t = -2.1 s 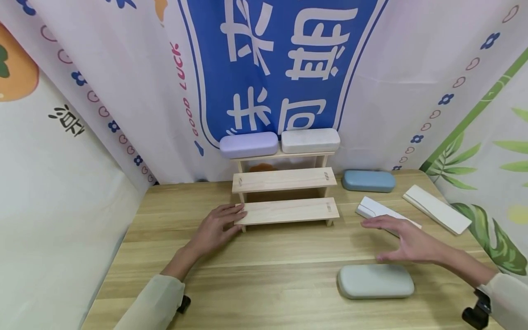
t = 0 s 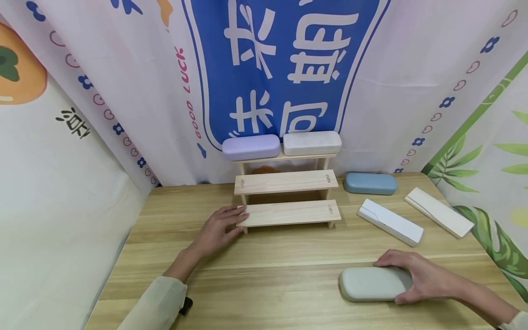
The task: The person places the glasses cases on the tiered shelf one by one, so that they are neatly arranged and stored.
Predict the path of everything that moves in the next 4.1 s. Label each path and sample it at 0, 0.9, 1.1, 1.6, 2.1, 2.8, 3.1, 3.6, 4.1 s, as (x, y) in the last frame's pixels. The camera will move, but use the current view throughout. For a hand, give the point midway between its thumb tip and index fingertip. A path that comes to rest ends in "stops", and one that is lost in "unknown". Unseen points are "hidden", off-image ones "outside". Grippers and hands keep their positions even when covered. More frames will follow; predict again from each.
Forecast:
gray-green rounded glasses case: (378, 283) (372, 279) (368, 274) (358, 258) (350, 243) (336, 225) (332, 221) (324, 214) (315, 206)
right hand: (374, 282) (369, 276) (365, 271) (356, 255) (347, 242) (336, 225) (331, 220) (324, 213) (315, 206)

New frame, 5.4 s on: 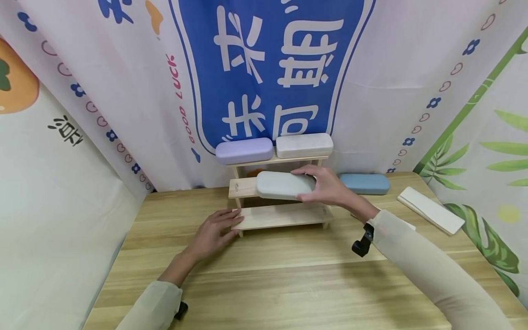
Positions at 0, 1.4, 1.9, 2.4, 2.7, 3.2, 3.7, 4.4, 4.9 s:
gray-green rounded glasses case: (286, 186) (259, 180) (251, 182) (248, 182) stops
right hand: (287, 185) (261, 179) (253, 180) (250, 180) (250, 179) (249, 178) (249, 179) (259, 179) (272, 180)

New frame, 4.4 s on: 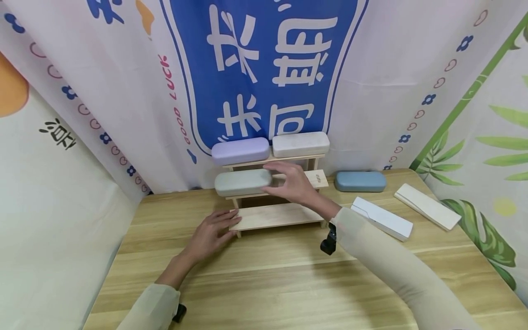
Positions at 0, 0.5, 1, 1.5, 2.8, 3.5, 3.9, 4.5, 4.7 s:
right hand: (255, 179) (268, 180) (284, 183) (301, 190) (342, 206) (357, 212) (362, 214) (368, 218) (370, 217)

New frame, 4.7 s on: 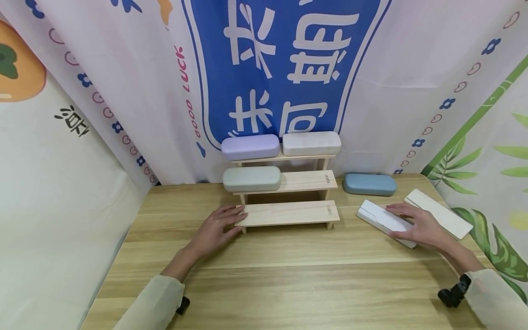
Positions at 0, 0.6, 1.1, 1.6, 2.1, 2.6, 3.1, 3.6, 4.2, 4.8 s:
white rectangular glasses case: (389, 223) (389, 223) (389, 223) (389, 217) (389, 209) (384, 201) (374, 194) (364, 189) (351, 185) (337, 181)
right hand: (378, 221) (381, 222) (381, 222) (381, 217) (381, 210) (378, 204) (369, 197) (361, 191) (349, 186) (334, 183)

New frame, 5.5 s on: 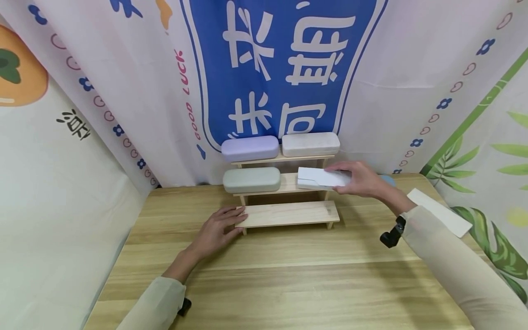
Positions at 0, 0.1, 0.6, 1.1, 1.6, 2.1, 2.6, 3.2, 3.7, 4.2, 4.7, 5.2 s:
white rectangular glasses case: (324, 180) (322, 179) (318, 177) (317, 177) (314, 176) stops
right hand: (322, 180) (320, 180) (316, 178) (314, 178) (312, 178) (309, 177) (308, 177) (320, 176) (336, 176) (351, 177) (359, 180) (364, 182)

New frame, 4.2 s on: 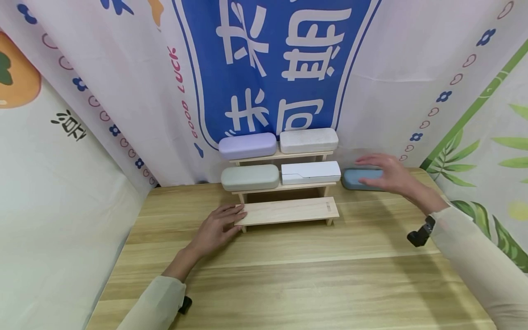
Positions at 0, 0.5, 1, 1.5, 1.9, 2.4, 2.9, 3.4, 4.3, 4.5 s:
right hand: (350, 174) (358, 176) (363, 178) (365, 180) (365, 180) (364, 180) (364, 180) (366, 182) stops

